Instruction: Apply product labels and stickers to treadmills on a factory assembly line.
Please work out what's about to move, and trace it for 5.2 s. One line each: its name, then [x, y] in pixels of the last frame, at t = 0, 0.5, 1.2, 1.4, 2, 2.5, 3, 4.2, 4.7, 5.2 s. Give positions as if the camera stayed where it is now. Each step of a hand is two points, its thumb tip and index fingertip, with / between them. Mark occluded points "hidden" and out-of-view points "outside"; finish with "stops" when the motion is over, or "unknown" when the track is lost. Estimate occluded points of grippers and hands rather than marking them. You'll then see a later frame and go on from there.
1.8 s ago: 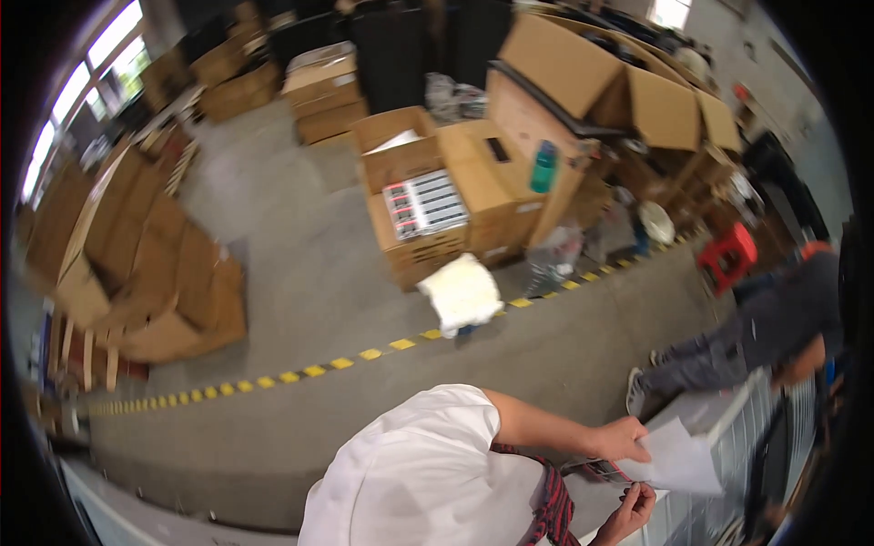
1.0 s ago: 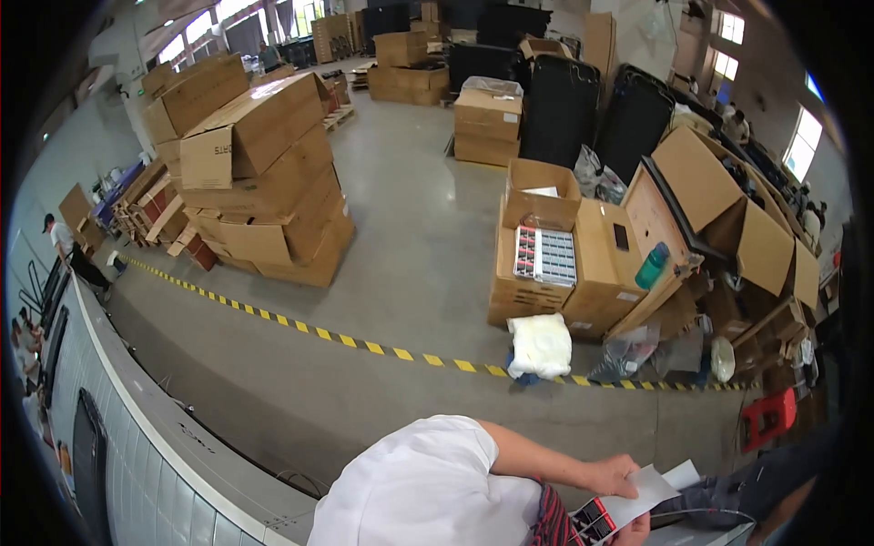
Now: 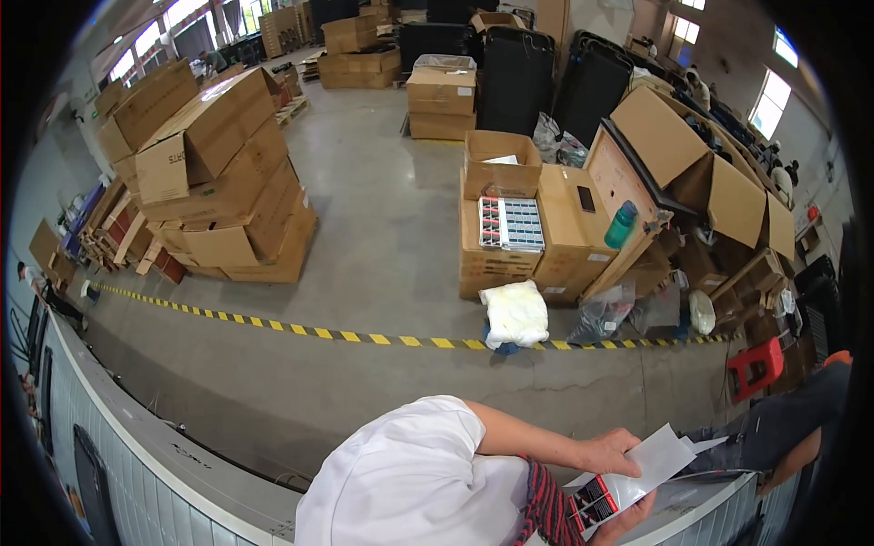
bunch of label sheets: [631, 478] [625, 465] [612, 486] [626, 497] outside outside outside outside stops
left hand: [634, 473]/[641, 466] [623, 474]/[622, 470] [613, 473]/[619, 474] [621, 491]/[626, 490] outside outside outside outside outside outside
right hand: [634, 481]/[641, 470] [622, 487]/[624, 478] [604, 494]/[619, 491] [602, 503]/[618, 507] outside outside outside outside stops

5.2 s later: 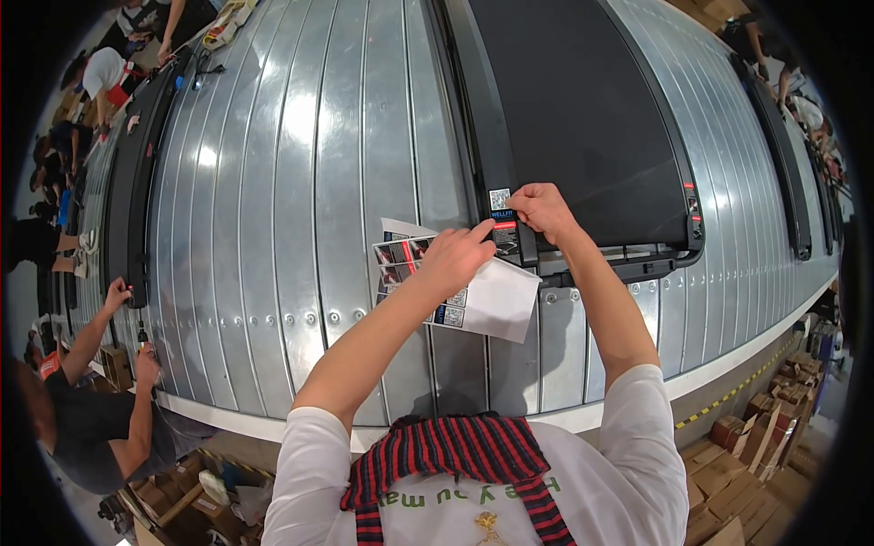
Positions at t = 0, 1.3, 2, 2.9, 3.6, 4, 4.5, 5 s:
bunch of label sheets: [462, 287] [402, 477] outside outside outside outside outside outside
left hand: [482, 258]/[482, 252] [423, 498]/[415, 485] outside outside outside outside outside outside
right hand: [510, 202]/[513, 207] [443, 221]/[430, 198] outside outside outside outside outside outside

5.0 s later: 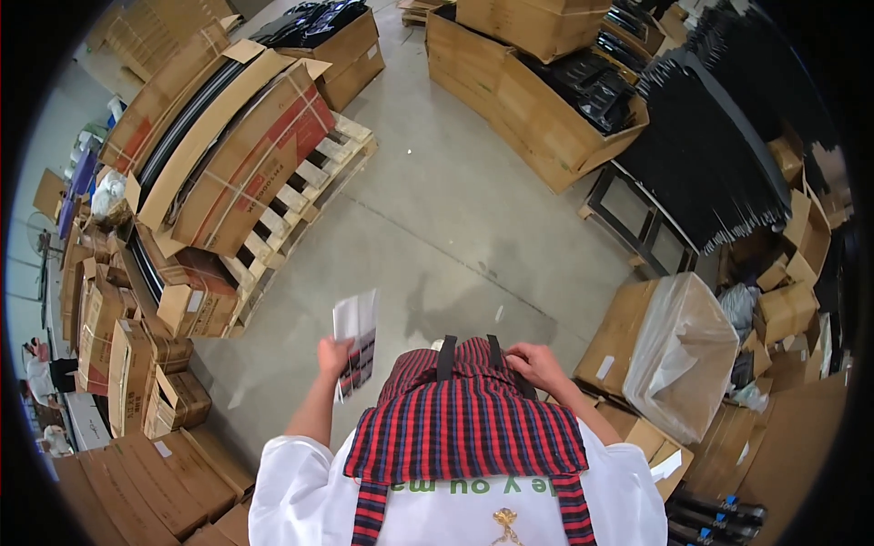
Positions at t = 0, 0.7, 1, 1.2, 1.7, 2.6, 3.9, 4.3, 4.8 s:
bunch of label sheets: [355, 339] [358, 261] [344, 212] [334, 174] [380, 147] [447, 88] [503, 93] [536, 121] [552, 154]
left hand: [351, 342]/[343, 342] [361, 274]/[354, 281] [347, 218]/[341, 228] [336, 176]/[330, 186] [393, 148]/[390, 159] [449, 88]/[458, 93] [507, 90]/[516, 95] [538, 116]/[546, 120] [557, 147]/[564, 153]
right hand: [510, 361]/[509, 356] [466, 136]/[467, 138] [438, 103]/[439, 107] [441, 75]/[443, 78] [409, 22]/[411, 25] [385, 18]/[385, 20] [372, 70]/[372, 72] [402, 94]/[400, 98] [405, 149]/[402, 152]

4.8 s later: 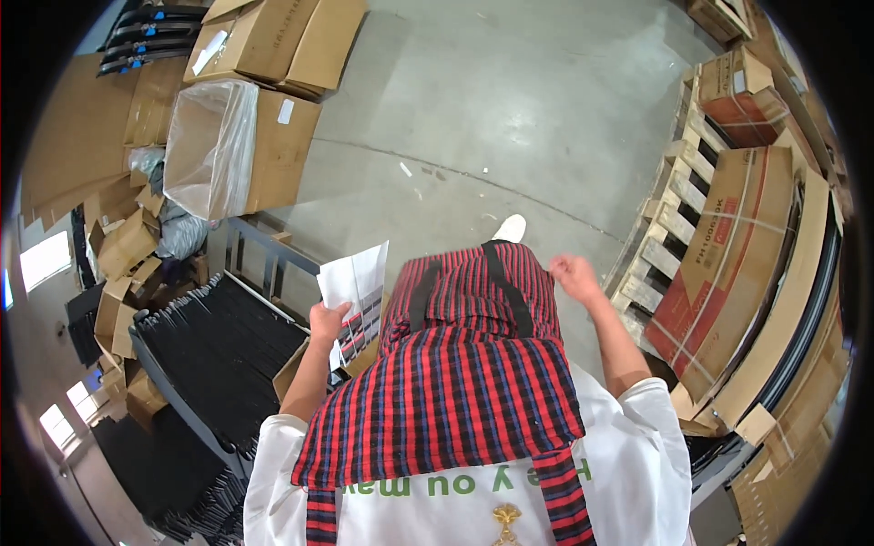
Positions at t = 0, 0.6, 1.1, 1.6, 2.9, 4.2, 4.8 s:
bunch of label sheets: [355, 296] [348, 259] [318, 192] [339, 161] [340, 53] outside outside
left hand: [348, 306]/[341, 302] [343, 273]/[335, 270] [300, 214]/[298, 208] [330, 174]/[324, 168] [334, 50]/[325, 51] outside outside
right hand: [548, 268]/[552, 266] [556, 302]/[555, 306] [509, 313]/[506, 315] [438, 353]/[434, 357] [459, 201]/[456, 206] [373, 59]/[369, 57] [337, 98]/[334, 94]

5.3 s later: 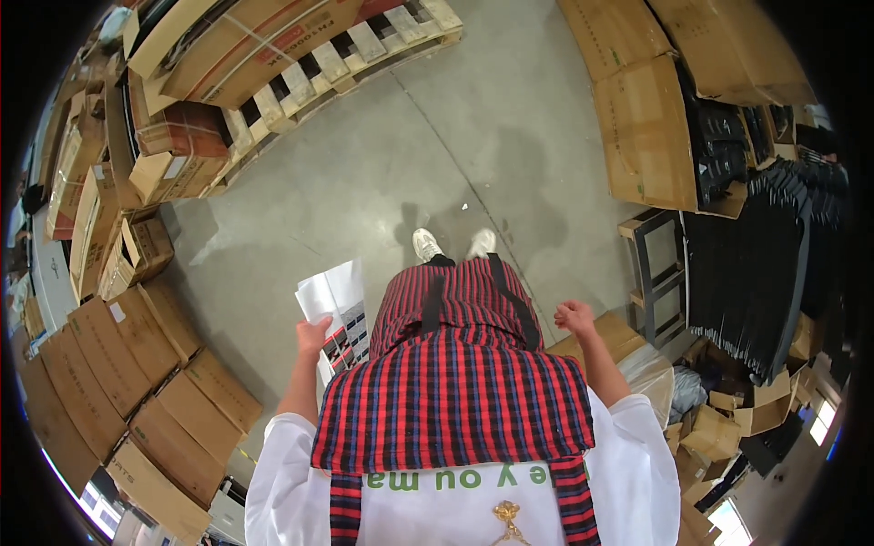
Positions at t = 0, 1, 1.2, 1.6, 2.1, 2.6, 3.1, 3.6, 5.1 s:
bunch of label sheets: [335, 314] [446, 366] [446, 386] [463, 389] [490, 360] [474, 285] [490, 204] stops
left hand: [329, 319]/[322, 319] [452, 378]/[447, 382] [453, 394]/[449, 397] [473, 397]/[469, 400] [493, 366]/[495, 370] [488, 283]/[492, 284] [496, 203]/[493, 198] [500, 209]/[498, 208] [501, 202]/[503, 201]
right hand: [558, 305]/[557, 308] [586, 184]/[589, 187] [561, 194]/[566, 196] [534, 180]/[542, 182] [495, 128]/[498, 129] [440, 106]/[440, 105] [417, 192]/[412, 192] [414, 201]/[411, 200] [425, 206]/[423, 206]

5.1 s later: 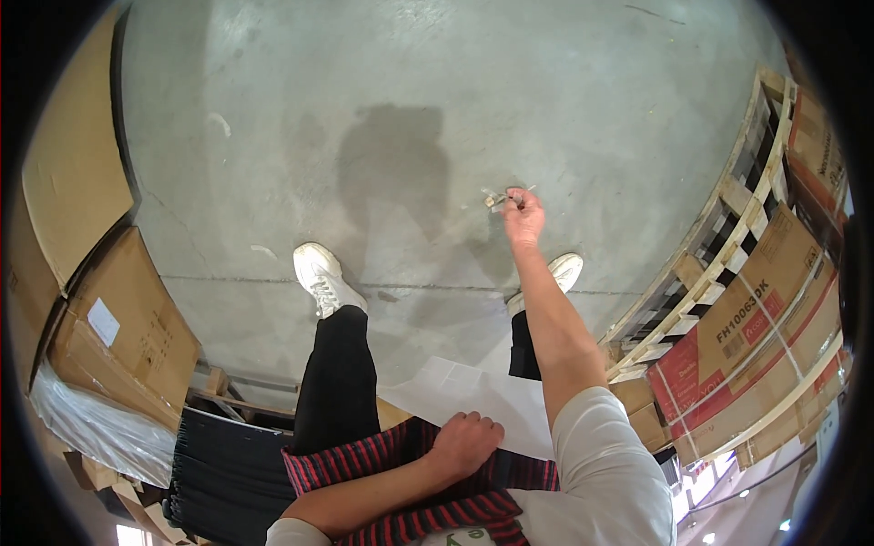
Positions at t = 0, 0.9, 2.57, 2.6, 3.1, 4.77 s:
bunch of label sheets: [475, 399] [453, 408] [390, 341] [391, 344] [400, 356] [294, 544]
tan tape scrap: [492, 201] [459, 201] hidden hidden hidden hidden
clear tape scrap: [218, 123] [218, 123] [262, 84] [263, 89] hidden hidden
left hand: [488, 439]/[486, 437] [479, 454]/[475, 452] [430, 422]/[425, 413] [430, 420]/[425, 413] [420, 419]/[416, 412] outside
right hand: [506, 200]/[507, 195] [479, 194]/[483, 190] [273, 91]/[276, 84] [274, 93]/[276, 87] [287, 230]/[282, 233] unknown

